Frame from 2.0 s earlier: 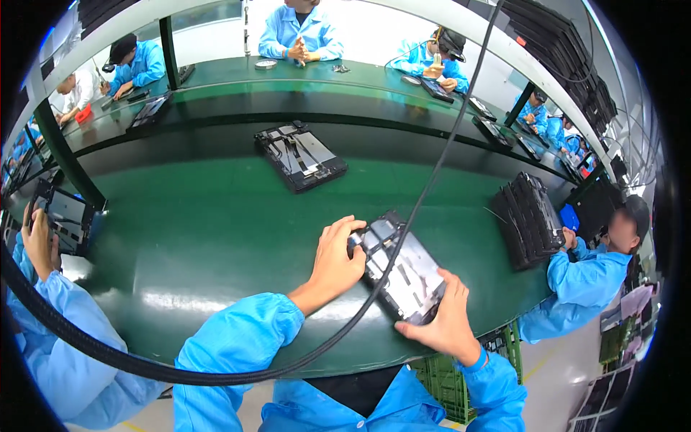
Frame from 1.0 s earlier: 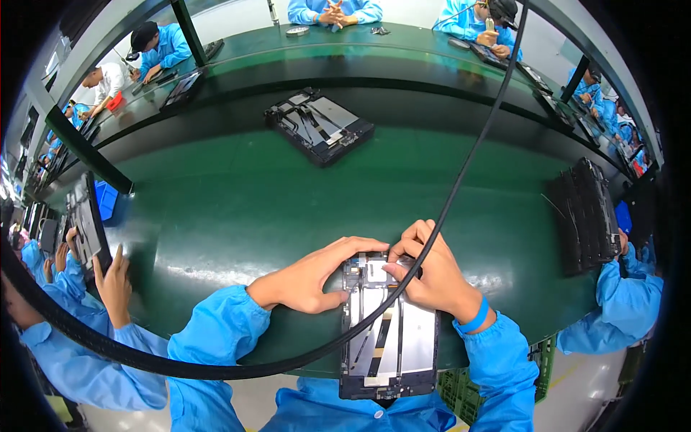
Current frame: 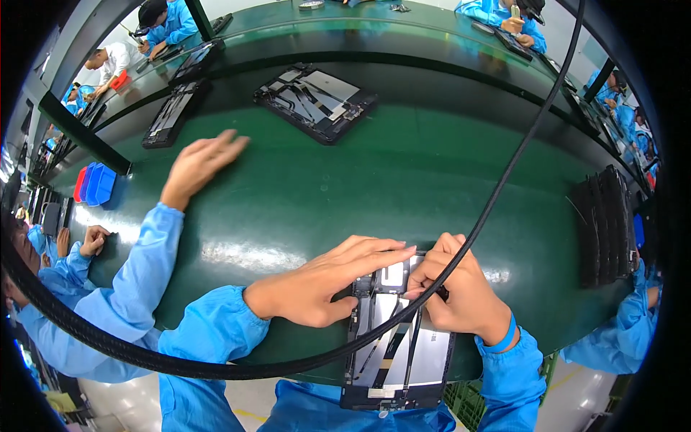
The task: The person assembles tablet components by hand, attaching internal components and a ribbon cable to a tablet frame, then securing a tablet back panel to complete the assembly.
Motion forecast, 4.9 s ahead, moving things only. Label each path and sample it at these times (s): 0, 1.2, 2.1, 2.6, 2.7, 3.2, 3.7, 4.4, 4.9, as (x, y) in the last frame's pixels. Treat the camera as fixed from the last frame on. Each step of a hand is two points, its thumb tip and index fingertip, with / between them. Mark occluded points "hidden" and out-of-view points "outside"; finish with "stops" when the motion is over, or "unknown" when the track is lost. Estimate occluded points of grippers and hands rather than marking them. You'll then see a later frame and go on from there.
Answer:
open tablet frame with ribbon cables: (401, 333) (406, 326) (407, 324) (409, 324) (410, 323) (413, 323) (411, 323) (405, 325) (402, 328)
left hand: (345, 304)/(412, 253) (346, 317)/(366, 299) (396, 354)/(426, 331) (410, 346)/(439, 317) (415, 347)/(440, 318) (416, 335)/(432, 313) (419, 333)/(433, 310) (412, 333)/(424, 309) (418, 333)/(421, 315)
right hand: (426, 290)/(418, 285) (432, 312)/(432, 304) (457, 297)/(461, 290) (458, 300)/(462, 291) (459, 300)/(462, 291) (446, 278)/(449, 275) (437, 275)/(437, 268) (447, 293)/(427, 238) (446, 295)/(419, 246)

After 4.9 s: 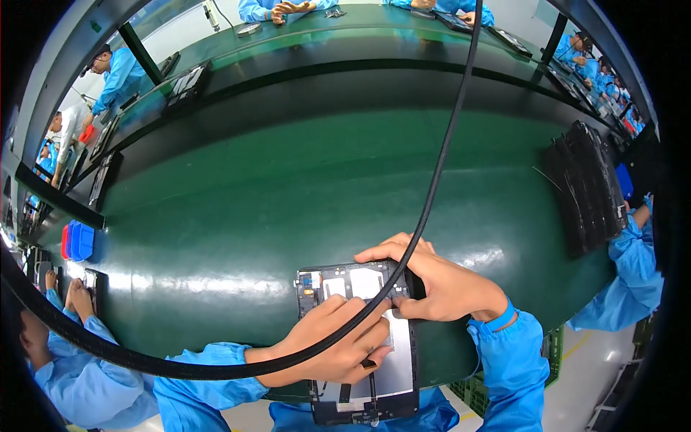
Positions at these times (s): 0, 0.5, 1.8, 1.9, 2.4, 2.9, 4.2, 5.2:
left hand: (379, 346)/(378, 328) (389, 347)/(374, 334) (362, 354)/(355, 340) (357, 355)/(353, 340) (316, 372)/(324, 354) (311, 376)/(319, 358) (299, 397)/(291, 374) (301, 393)/(292, 365)
right hand: (404, 304)/(362, 258) (408, 303)/(373, 255) (406, 304)/(377, 262) (406, 304)/(377, 261) (398, 299)/(376, 247) (406, 309)/(376, 255) (335, 362)/(326, 355) (327, 345)/(311, 335)

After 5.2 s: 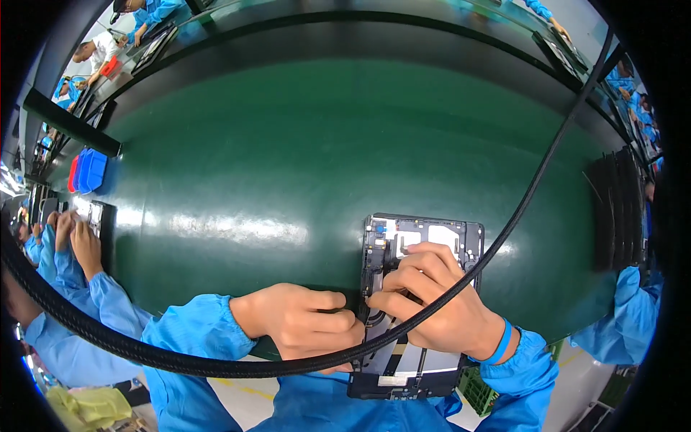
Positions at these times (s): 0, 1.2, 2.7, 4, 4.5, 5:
open tablet frame with ribbon cables: (417, 308) (417, 313) (406, 312) (387, 171) (335, 36) (293, 41)
open tablet frame with ribbon cables: hidden hidden hidden (627, 201) (643, 196) (437, 259)
left hand: (354, 364)/(347, 330) (352, 341)/(350, 314) (347, 301)/(363, 269) (343, 252)/(366, 253) (326, 113)/(316, 61) (349, 229)/(365, 182)
right hand: (392, 310)/(379, 297) (384, 282)/(375, 280) (391, 268)/(379, 248) (617, 240)/(641, 226) unknown

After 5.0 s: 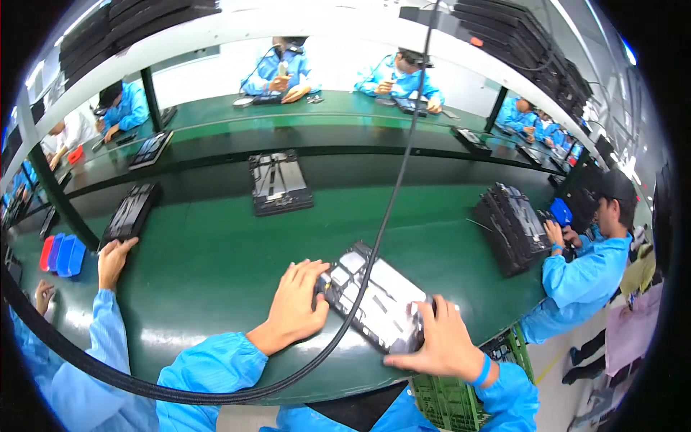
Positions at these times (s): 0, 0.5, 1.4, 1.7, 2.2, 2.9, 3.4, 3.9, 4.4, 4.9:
open tablet frame with ribbon cables: (378, 299) (361, 335) (378, 332) (382, 329) (390, 325) (400, 319) (403, 316) (406, 311) (410, 310) (415, 308)
left hand: (318, 298)/(323, 266) (314, 307)/(322, 276) (332, 323)/(353, 278) (336, 320)/(355, 272) (346, 316)/(361, 268) (359, 307)/(363, 259) (356, 322)/(369, 308) (364, 321)/(373, 303) (364, 321)/(374, 302) (374, 312)/(383, 299)
right hand: (391, 361)/(420, 307) (383, 303)/(370, 287) (361, 295)/(357, 283) (370, 297)/(369, 290) (373, 299)/(376, 290) (380, 298)/(386, 290) (393, 303)/(395, 295) (397, 301)/(398, 293) (398, 296)/(401, 290) (405, 298)/(407, 293)

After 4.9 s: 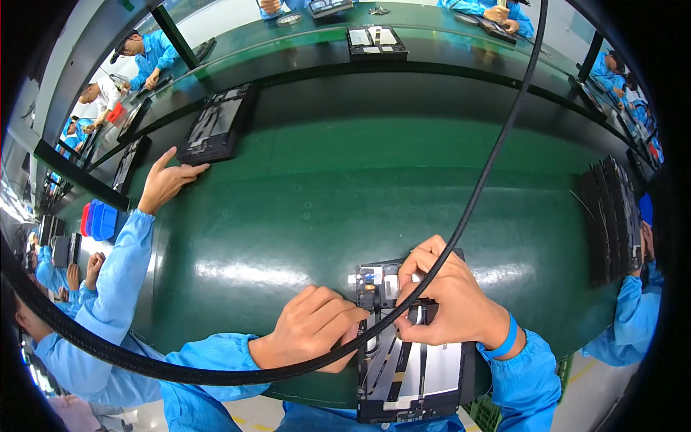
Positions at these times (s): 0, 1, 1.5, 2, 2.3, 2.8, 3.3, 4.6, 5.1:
left hand: (348, 326)/(366, 313) (380, 337)/(395, 322) (412, 367)/(438, 336) (411, 359)/(436, 322) (409, 357)/(438, 322) (415, 359)/(422, 333) (420, 354)/(417, 335) (414, 351)/(410, 335) (412, 349)/(406, 339)
right hand: (405, 318)/(409, 313) (446, 298)/(457, 294) (455, 300)/(455, 292) (455, 297)/(458, 292) (454, 301)/(457, 294) (452, 291)/(457, 285) (454, 291)/(454, 282) (427, 284)/(427, 268) (420, 284)/(422, 266)

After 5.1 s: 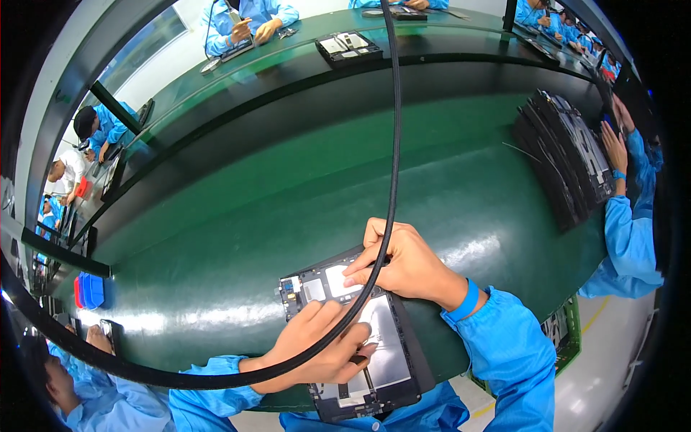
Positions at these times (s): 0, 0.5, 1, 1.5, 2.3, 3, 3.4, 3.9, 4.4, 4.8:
left hand: (361, 347)/(345, 339) (366, 346)/(352, 331) (375, 347)/(357, 332) (363, 337)/(355, 314) (313, 393)/(319, 378) (319, 402)/(324, 381) (314, 379)/(309, 363) (313, 371)/(306, 356) (313, 369)/(307, 360) (310, 360)/(299, 349)
right hand: (347, 285)/(345, 268) (381, 291)/(347, 256) (390, 296)/(346, 253) (387, 289)/(350, 237) (345, 360)/(341, 351) (335, 351)/(322, 339) (333, 337)/(322, 341) (326, 335)/(317, 337) (310, 325)/(306, 317) (311, 321)/(303, 314)

